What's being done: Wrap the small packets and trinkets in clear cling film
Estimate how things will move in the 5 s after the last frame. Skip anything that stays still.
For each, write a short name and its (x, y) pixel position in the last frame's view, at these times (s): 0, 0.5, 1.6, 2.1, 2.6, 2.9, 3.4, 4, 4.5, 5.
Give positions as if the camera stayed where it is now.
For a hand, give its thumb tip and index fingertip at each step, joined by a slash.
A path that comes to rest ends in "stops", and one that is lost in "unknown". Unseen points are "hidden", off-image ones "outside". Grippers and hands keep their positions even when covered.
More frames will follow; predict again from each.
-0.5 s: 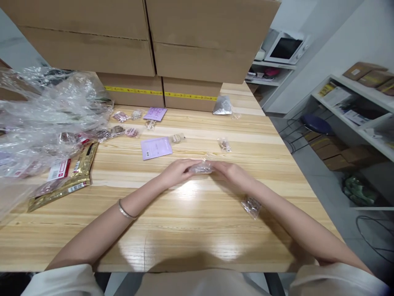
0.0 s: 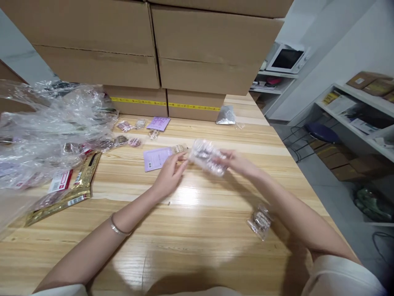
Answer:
film-wrapped dark packet: (209, 157) hidden (228, 115) stops
clear cling film sheet: hidden hidden (196, 184) (219, 161) (208, 164) (202, 182) (203, 199) (198, 203) (201, 208) (192, 202)
small wrapped brown trinket: (229, 158) (229, 158) (229, 158) (229, 158) (229, 158) (229, 158) (229, 158) (231, 158) (221, 150) (243, 152)
left hand: (187, 163)/(187, 157) (113, 134)/(93, 121) (183, 194)/(196, 162) (191, 176)/(193, 177) (183, 170)/(192, 170) (188, 182)/(195, 185) (187, 183)/(185, 189) (175, 191)/(169, 196) (172, 202)/(170, 203) (167, 187)/(162, 191)

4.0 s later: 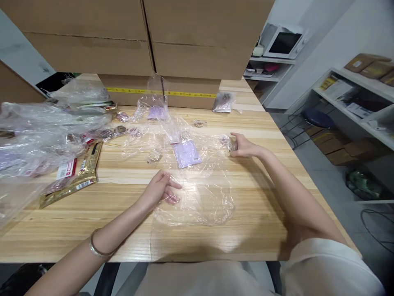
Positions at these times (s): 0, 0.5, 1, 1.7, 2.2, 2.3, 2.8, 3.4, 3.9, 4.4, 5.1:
clear cling film sheet: (197, 183) (200, 187) (191, 182) (191, 187) (189, 190) (190, 191) (194, 176) (193, 171) (193, 171) (195, 171) (197, 154)
clear packet of trinkets: hidden hidden hidden (222, 176) (180, 178) (180, 178) (180, 178) (180, 178) (185, 174) (188, 176) (190, 155)
small wrapped brown trinket: (227, 142) (217, 136) (238, 136) (193, 178) (193, 178) (193, 178) (193, 178) (193, 178) (197, 174) (201, 174) (203, 155)
left hand: (175, 173)/(169, 178) (173, 183)/(171, 184) (167, 170)/(163, 174) (164, 176)/(158, 182) (145, 196)/(164, 189) (148, 200)/(165, 193) (169, 185)/(174, 183) (166, 172)/(166, 168) (169, 178)/(178, 174) (171, 172)/(167, 173) (174, 152)/(173, 156)
right hand: (230, 153)/(231, 133) (212, 141)/(220, 125) (237, 136)/(240, 132) (205, 157)/(203, 155) (229, 180)/(216, 171) (234, 187)/(220, 179) (218, 176)/(216, 188) (222, 173)/(224, 167) (218, 177)/(208, 174) (222, 169)/(224, 166) (219, 153)/(218, 156)

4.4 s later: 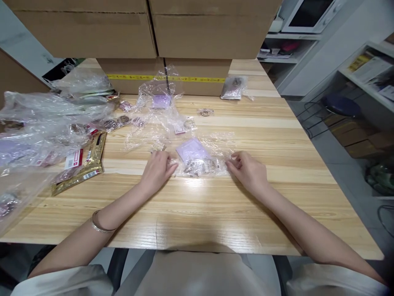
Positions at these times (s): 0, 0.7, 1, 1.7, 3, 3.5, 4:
clear cling film sheet: (201, 163) (202, 145) (203, 142) (212, 136) (211, 136) (212, 140) (240, 96)
clear packet of trinkets: (193, 168) (195, 146) (196, 142) (204, 137) hidden hidden hidden
small wrapped brown trinket: (207, 166) (209, 146) (210, 144) (216, 136) hidden hidden hidden
left hand: (176, 163)/(172, 164) (178, 142)/(177, 146) (183, 149)/(188, 140) (193, 131)/(195, 129) (204, 134)/(210, 132) (206, 146)/(217, 135) (173, 133)/(178, 132)
right hand: (229, 161)/(231, 157) (226, 143)/(225, 147) (226, 151)/(220, 140) (239, 131)/(244, 130) (209, 148)/(206, 133) (214, 146)/(208, 131) (238, 93)/(241, 91)

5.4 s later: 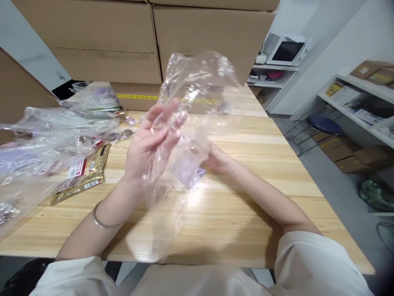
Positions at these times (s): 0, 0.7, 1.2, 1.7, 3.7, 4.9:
clear cling film sheet: (185, 123) (220, 156) (222, 156) (232, 159) (206, 162) (198, 193)
purple sachet: (188, 170) (188, 170) (188, 170) (188, 170) (188, 170) (216, 154)
purple sachet: hidden (165, 117) (179, 124) (188, 163) (204, 166) (215, 150)
left hand: (169, 133)/(166, 110) (168, 125)/(161, 114) (168, 137)/(171, 126) (189, 184)/(186, 164) (181, 168)/(177, 159) (169, 218)/(163, 214)

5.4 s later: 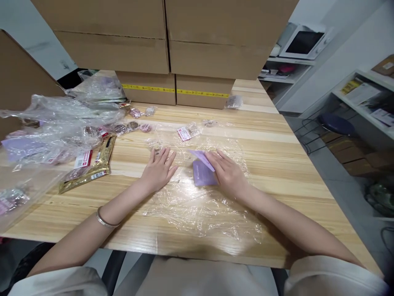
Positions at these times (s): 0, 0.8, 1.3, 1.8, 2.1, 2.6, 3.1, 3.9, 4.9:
clear cling film sheet: (203, 193) (207, 188) (208, 181) (203, 159) (204, 158) (203, 155) (201, 157) (214, 157) (210, 159)
purple sachet: (204, 173) (209, 174) (209, 174) (209, 174) (209, 173) (206, 171) (206, 171) (216, 166) (213, 165)
purple sachet: (204, 160) (210, 170) (210, 170) (210, 170) (209, 168) (206, 164) (206, 164) (216, 163) (213, 163)
left hand: (177, 167)/(176, 153) (160, 202)/(170, 194) (170, 183)/(175, 187) (165, 160)/(160, 157) (209, 183)/(215, 162) (186, 167)/(183, 153) (167, 175)/(172, 159) (171, 159)/(171, 165) (178, 170)/(186, 160)
right hand: (212, 169)/(200, 155) (260, 202)/(251, 184) (244, 221)/(230, 209) (236, 156)/(240, 153) (213, 173)/(210, 151) (232, 167)/(233, 151) (238, 171)/(227, 163) (262, 157)/(250, 158) (244, 179)/(233, 165)

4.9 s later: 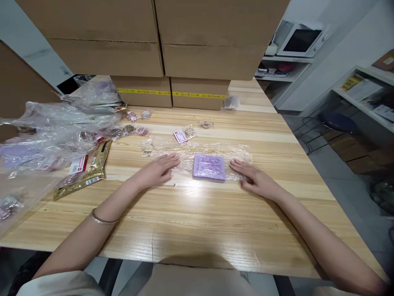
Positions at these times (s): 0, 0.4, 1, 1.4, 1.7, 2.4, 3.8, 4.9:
clear cling film sheet: (206, 161) (210, 154) (207, 154) (206, 155) (200, 154) (225, 154) (205, 158) (230, 99)
purple sachet: (209, 168) (215, 152) (214, 155) (214, 155) (209, 155) (209, 155) (204, 159) (230, 99)
purple sachet: (209, 165) (215, 150) (214, 154) (214, 154) (209, 154) (209, 153) (204, 157) (229, 98)
left hand: (174, 173)/(182, 163) (171, 151)/(170, 157) (202, 162)/(202, 144) (192, 167)/(185, 146) (170, 159)/(177, 152) (219, 158)/(230, 148) (202, 173)/(207, 154) (185, 148)/(188, 144)
right hand: (241, 181)/(229, 167) (250, 150)/(248, 160) (227, 154)/(230, 136) (237, 157)/(236, 146) (212, 167)/(210, 151) (230, 180)/(224, 176) (211, 174)/(207, 149) (230, 101)/(237, 100)

